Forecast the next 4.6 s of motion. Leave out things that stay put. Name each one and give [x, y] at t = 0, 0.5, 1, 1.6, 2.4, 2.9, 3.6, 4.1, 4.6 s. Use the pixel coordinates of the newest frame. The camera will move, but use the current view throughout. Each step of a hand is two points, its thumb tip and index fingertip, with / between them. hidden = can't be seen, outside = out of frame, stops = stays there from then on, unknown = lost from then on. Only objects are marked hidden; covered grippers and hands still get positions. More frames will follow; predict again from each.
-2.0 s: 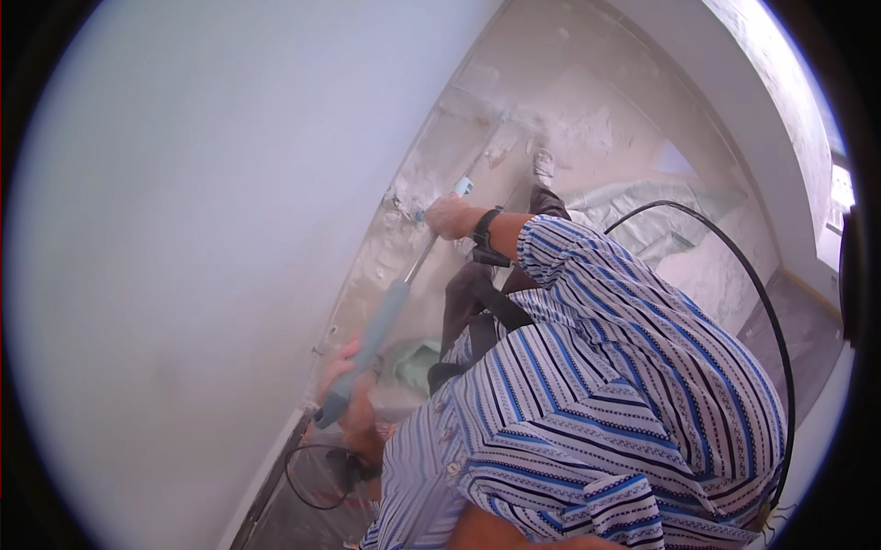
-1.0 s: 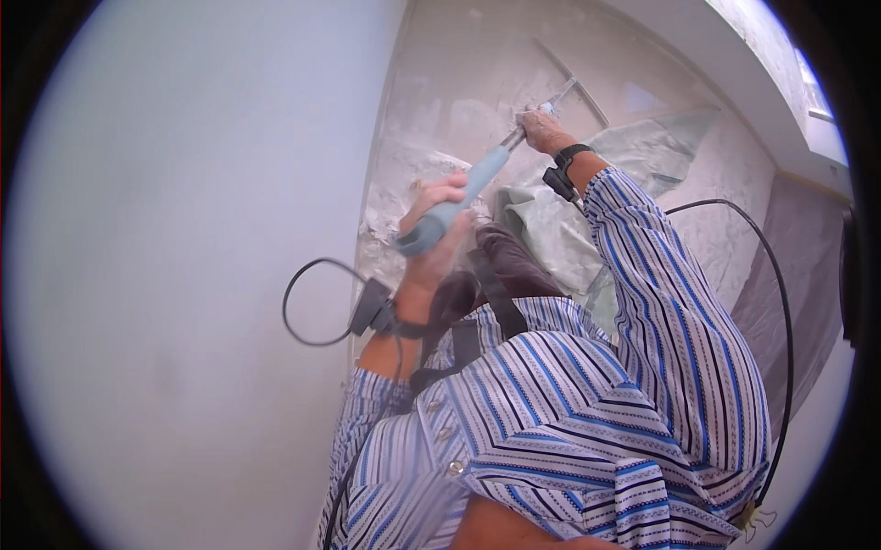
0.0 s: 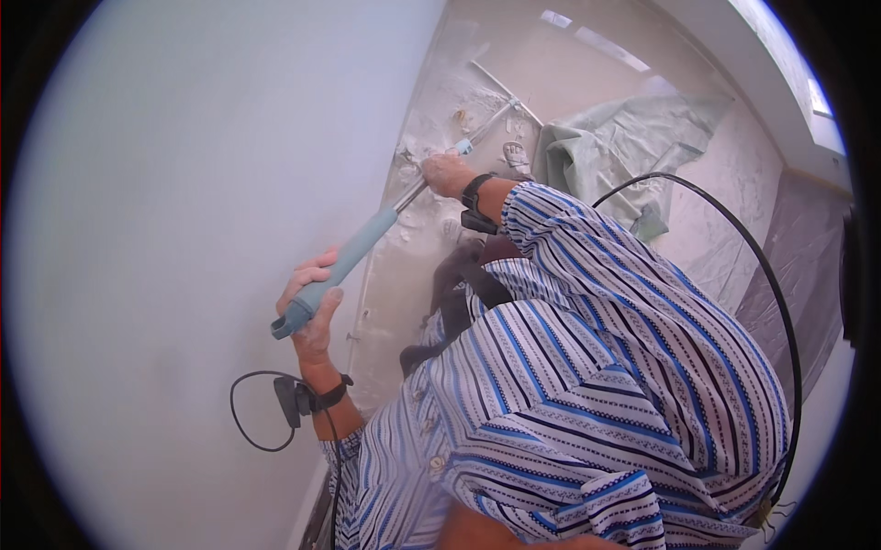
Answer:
long-handled floor squeegee with teal grip: [416, 191] [346, 243] [360, 88] [370, 142] [392, 326] [375, 315] [351, 333] [346, 379] [322, 344]
pile of white plaster debris: [447, 137] [403, 160] [373, 158] [373, 158] [337, 221] [337, 198] [333, 198] [342, 202] [372, 177]
left hand: [340, 292]/[329, 276] [266, 393]/[251, 375] [292, 206]/[271, 189] [301, 239]/[291, 230] [407, 429]/[394, 428] [404, 435]/[387, 430] [357, 432]/[349, 431] [352, 481]/[339, 479] [330, 464]/[313, 460]
right hand: [434, 175]/[432, 175] [371, 221]/[372, 220] [392, 76]/[392, 77] [393, 123]/[396, 124] [390, 288]/[395, 283] [378, 267]/[377, 266] [359, 289]/[358, 287] [351, 334]/[350, 332] [332, 289]/[329, 290]

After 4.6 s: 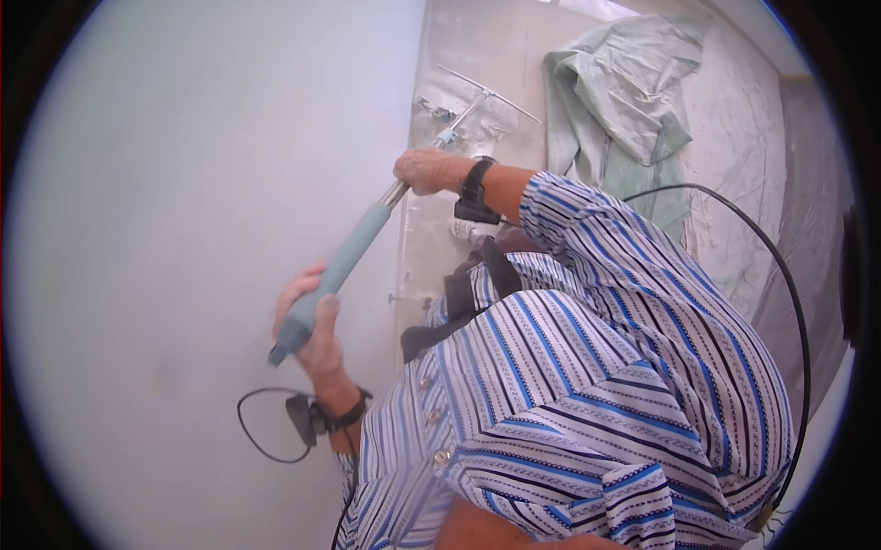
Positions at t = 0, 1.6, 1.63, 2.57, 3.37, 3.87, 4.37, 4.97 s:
long-handled floor squeegee with teal grip: [396, 192] [649, 121] [649, 120] outside [413, 152] [396, 191] [351, 231] [335, 240]
dusty green protective floor sheet: [633, 151] [633, 151] [633, 151] [636, 81] [636, 137] [626, 144] [610, 122] [596, 114]
left hand: [331, 303]/[316, 284] [625, 72]/[629, 61] [627, 72]/[631, 61] outside [368, 245]/[349, 231] [327, 306]/[317, 298] [265, 395]/[264, 378] [274, 386]/[268, 374]
right hand: [411, 183]/[406, 184] [635, 144]/[632, 142] [634, 144]/[631, 142] outside [411, 160]/[412, 162] [407, 192]/[402, 196] [369, 218]/[369, 221] [352, 226]/[353, 230]

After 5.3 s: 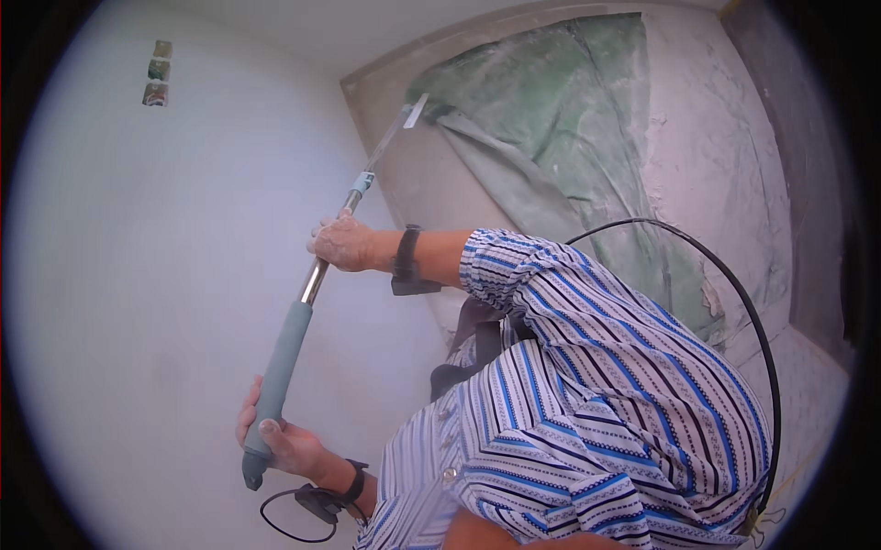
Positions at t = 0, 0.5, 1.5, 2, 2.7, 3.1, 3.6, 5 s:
long-handled floor squeegee with teal grip: [318, 274] [305, 277] [339, 282] [353, 300] [428, 224] [430, 250] [406, 248] [452, 191]
dusty green protective floor sheet: [578, 158] [431, 161] stops
left hand: [262, 423]/[251, 410] [258, 400]/[241, 390] [242, 403]/[232, 380] [262, 403]/[251, 389] [389, 316]/[377, 308] [380, 338]/[364, 329] [311, 353]/[292, 336] [344, 243]/[344, 232]
right hand: [323, 259]/[325, 261] [319, 260]/[320, 260] [383, 255]/[380, 253] [396, 279]/[391, 276] [451, 197]/[450, 196] [460, 230]/[459, 227] [447, 221]/[445, 220] [469, 180]/[472, 186]

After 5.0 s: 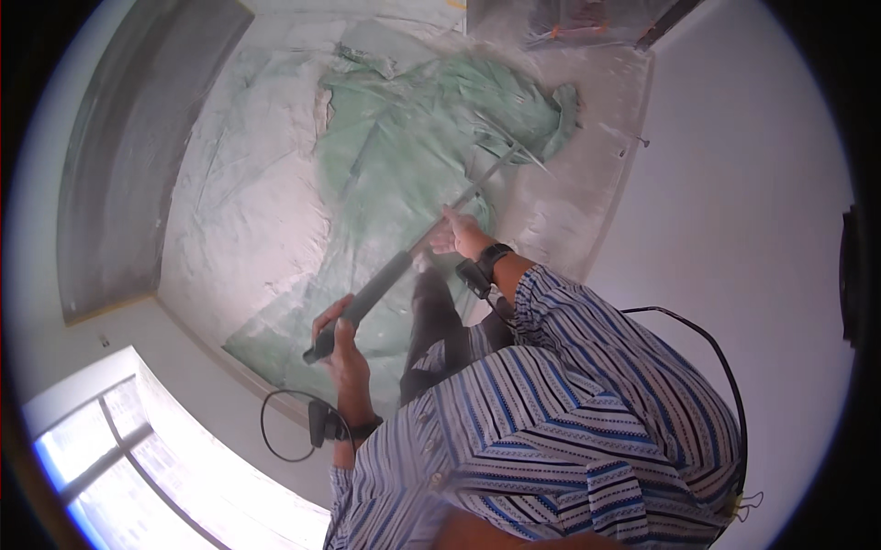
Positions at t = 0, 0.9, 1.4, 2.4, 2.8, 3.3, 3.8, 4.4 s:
long-handled floor squeegee with teal grip: [429, 235] [435, 174] [371, 219] [378, 112] [361, 183] [322, 227] [359, 132] [509, 143]
dusty green protective floor sheet: [392, 192] [382, 188] [368, 195] [297, 93] [324, 136] [299, 92] outside outside
left hand: [342, 322]/[337, 309] [373, 237]/[366, 224] [235, 313]/[229, 297] [236, 199]/[229, 184] [262, 255]/[257, 242] [176, 336]/[171, 330] [164, 236]/[156, 223] [423, 157]/[423, 130]
right hand: [439, 218]/[441, 222] [444, 157]/[447, 163] [371, 221]/[381, 223] [402, 115]/[405, 117] [387, 201]/[387, 196] [334, 231]/[338, 238] [366, 141]/[369, 148] [509, 153]/[508, 151]

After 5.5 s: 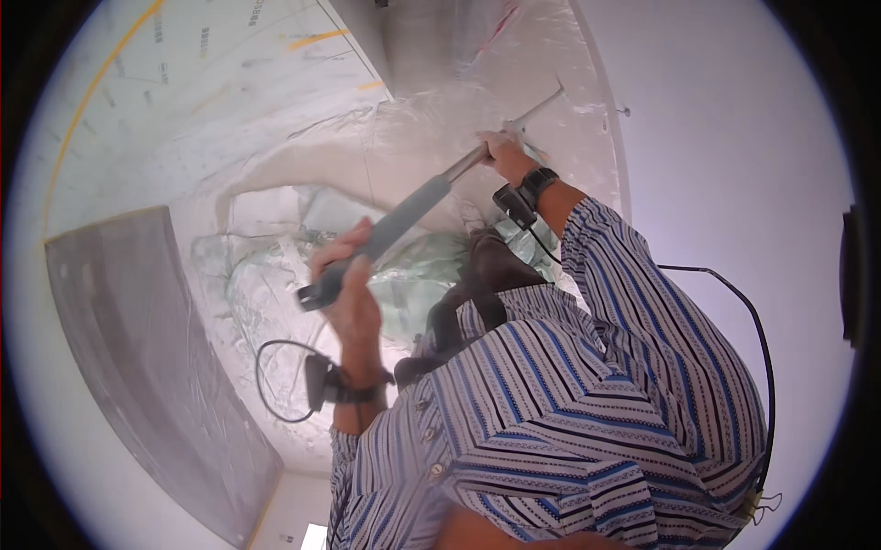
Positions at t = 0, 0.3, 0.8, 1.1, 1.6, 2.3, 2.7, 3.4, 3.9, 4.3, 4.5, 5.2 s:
long-handled floor squeegee with teal grip: [468, 162] [459, 178] [399, 278] [396, 261] [395, 243] [405, 247] [410, 257] [422, 188] [437, 171] [438, 117] [442, 92] [487, 32]
plastic-covered door: [496, 25] [496, 25] [496, 25] [496, 25] [483, 15] [663, 6] stops
left hand: [361, 263]/[349, 248] [397, 271]/[387, 255] [334, 430]/[325, 424] [330, 429]/[320, 422] [328, 404]/[318, 395] [358, 414]/[343, 392] [374, 397]/[364, 381] [393, 302]/[380, 281] [418, 271]/[402, 251] [408, 218]/[388, 198] [429, 184]/[407, 156] [513, 70]/[508, 49]
right hand: [476, 129]/[481, 130] [460, 161]/[462, 162] [398, 274]/[401, 268] [396, 118]/[396, 111] outside [445, 217]/[426, 205] [416, 246]/[414, 243] [432, 178]/[424, 174] [442, 163]/[439, 161] [447, 122]/[442, 121] [448, 94]/[443, 92] [480, 48]/[477, 47]

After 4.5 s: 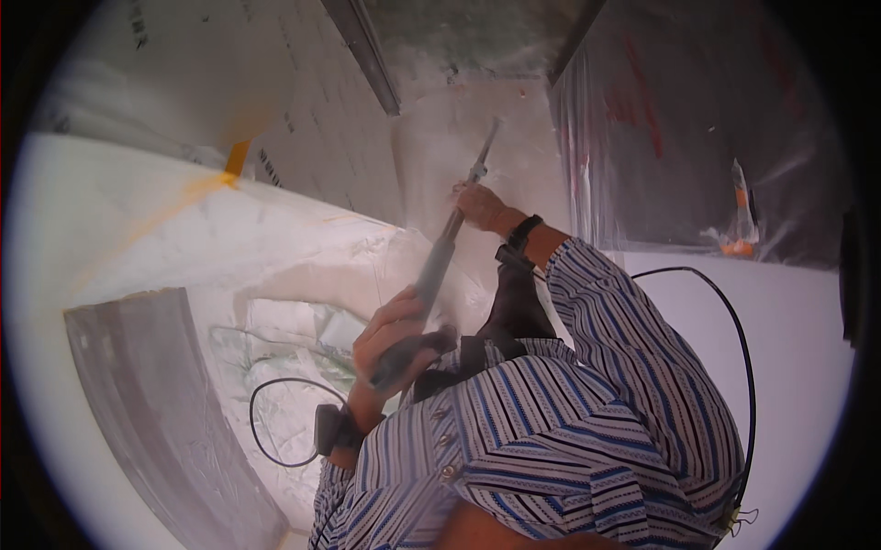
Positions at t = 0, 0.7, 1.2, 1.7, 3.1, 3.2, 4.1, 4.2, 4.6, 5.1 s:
long-handled floor squeegee with teal grip: [453, 225] [499, 151] [456, 229] [426, 153] [436, 254] [428, 229] [430, 254] [435, 278] [419, 345] [467, 218]
left hand: [437, 352]/[419, 324] [521, 223]/[518, 204] [441, 334]/[424, 317] [434, 243]/[431, 226] [441, 373]/[419, 364] [442, 338]/[422, 330] [433, 355]/[423, 350] [439, 385]/[428, 381] [402, 460]/[392, 460] [453, 327]/[447, 318]
right hand: [460, 209]/[455, 207] [492, 155]/[490, 153] [453, 236]/[449, 234] [425, 154]/[420, 153] [438, 249]/[437, 249] [429, 227]/[428, 229] [432, 244]/[431, 244] [438, 263]/[435, 264] [430, 323]/[426, 323] [470, 209]/[468, 208]

